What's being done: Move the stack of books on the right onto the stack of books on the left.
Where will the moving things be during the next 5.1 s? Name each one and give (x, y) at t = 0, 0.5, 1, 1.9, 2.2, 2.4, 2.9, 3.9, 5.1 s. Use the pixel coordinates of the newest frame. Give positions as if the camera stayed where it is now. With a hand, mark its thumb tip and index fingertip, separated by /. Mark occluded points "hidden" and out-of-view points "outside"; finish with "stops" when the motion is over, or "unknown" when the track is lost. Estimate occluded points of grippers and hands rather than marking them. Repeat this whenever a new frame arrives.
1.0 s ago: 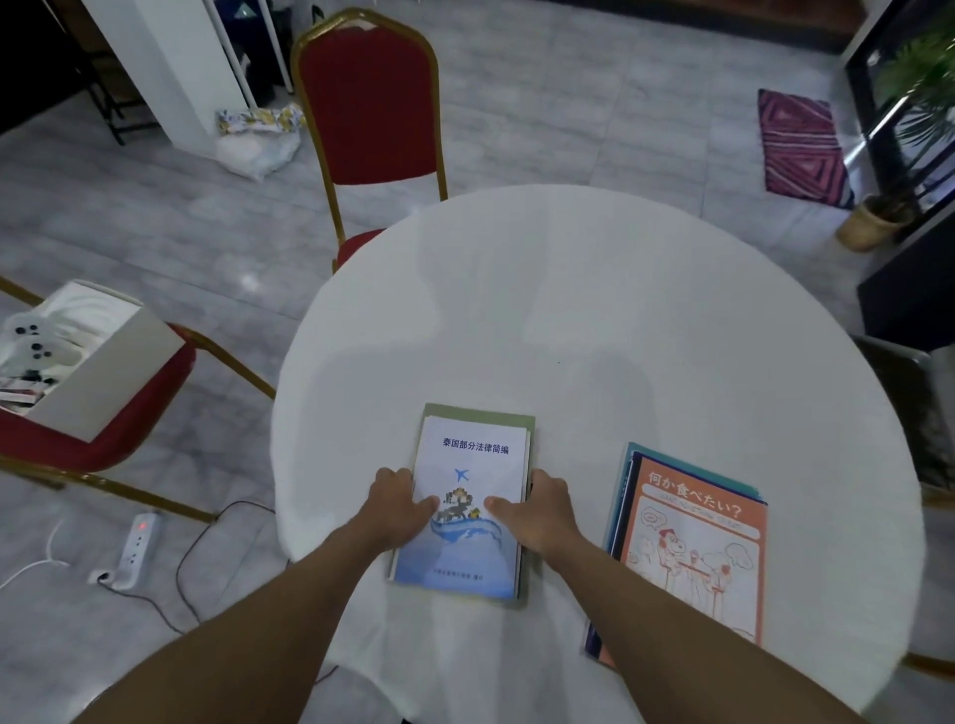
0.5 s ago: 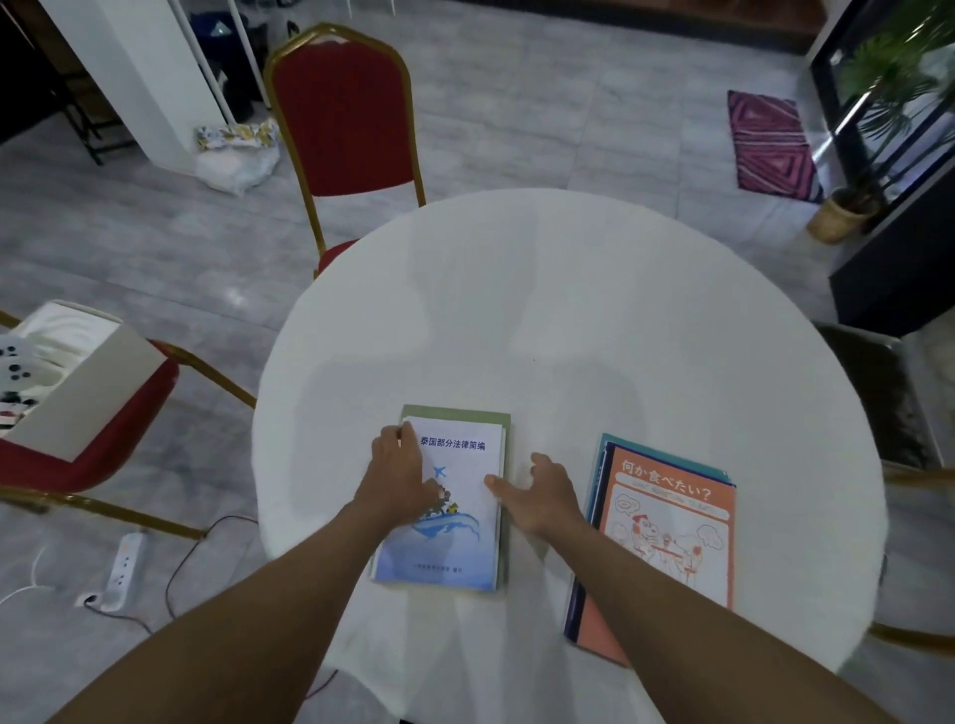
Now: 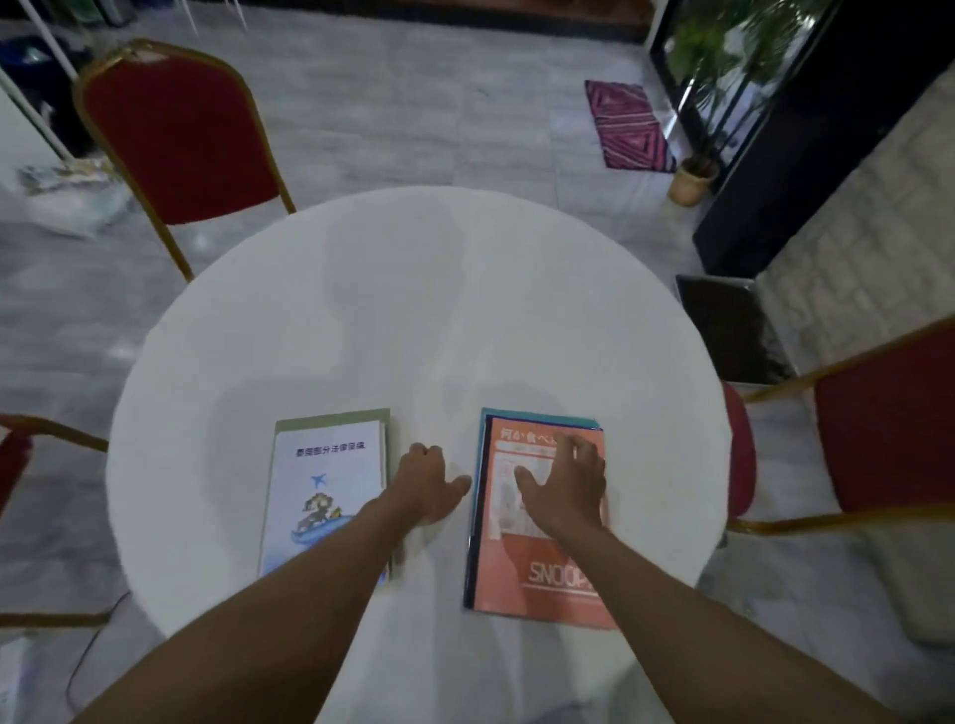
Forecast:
book stack with blue and white cover: (325, 499) (325, 499) (325, 499) (325, 499) (325, 499) (325, 499) (325, 499) (339, 504) (430, 332)
book stack with orange Snoopy cover: (540, 515) (544, 515) (535, 483) (435, 335) stops
left hand: (469, 472)/(433, 451) (502, 517)/(473, 490) (491, 484)/(472, 462) (400, 334)/(388, 329) (398, 335)/(382, 330) (379, 348)/(359, 340) (302, 450)/(258, 434) (303, 483)/(277, 491) (399, 325)/(386, 319)
right hand: (518, 465)/(556, 438) (552, 520)/(592, 507) (555, 481)/(588, 460) (468, 339)/(474, 328) (462, 339)/(486, 328) (452, 342)/(479, 326) (381, 457)/(420, 441) (359, 511)/(396, 488) (454, 330)/(475, 324)

